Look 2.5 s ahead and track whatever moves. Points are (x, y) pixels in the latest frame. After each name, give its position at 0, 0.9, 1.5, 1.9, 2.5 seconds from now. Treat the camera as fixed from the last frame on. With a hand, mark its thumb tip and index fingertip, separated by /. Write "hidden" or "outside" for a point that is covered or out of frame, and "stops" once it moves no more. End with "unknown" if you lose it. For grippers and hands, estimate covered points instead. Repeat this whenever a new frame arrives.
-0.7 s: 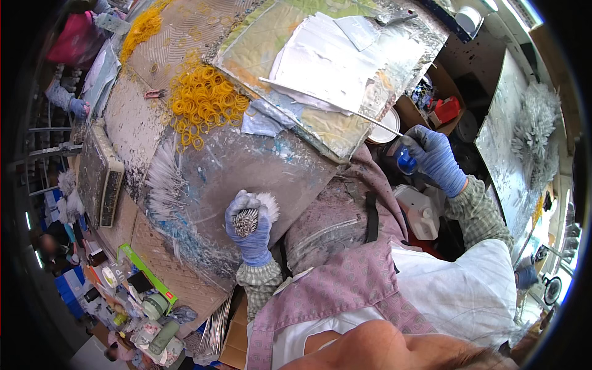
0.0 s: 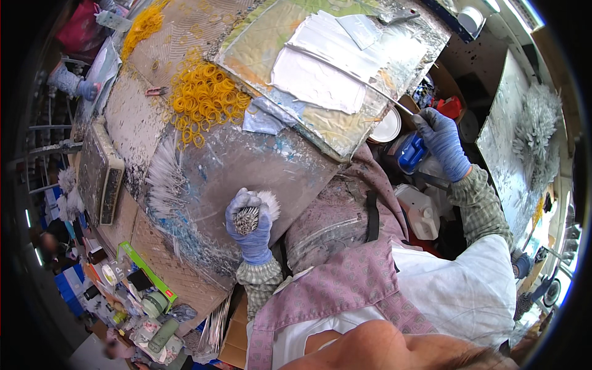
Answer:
long thin metal rod: (352, 78) (346, 96) (337, 108) (344, 95) (364, 60)
right hand: (412, 119)/(415, 121) (411, 135)/(412, 136) (405, 140)/(408, 143) (408, 131)/(411, 133) (421, 106)/(423, 107)

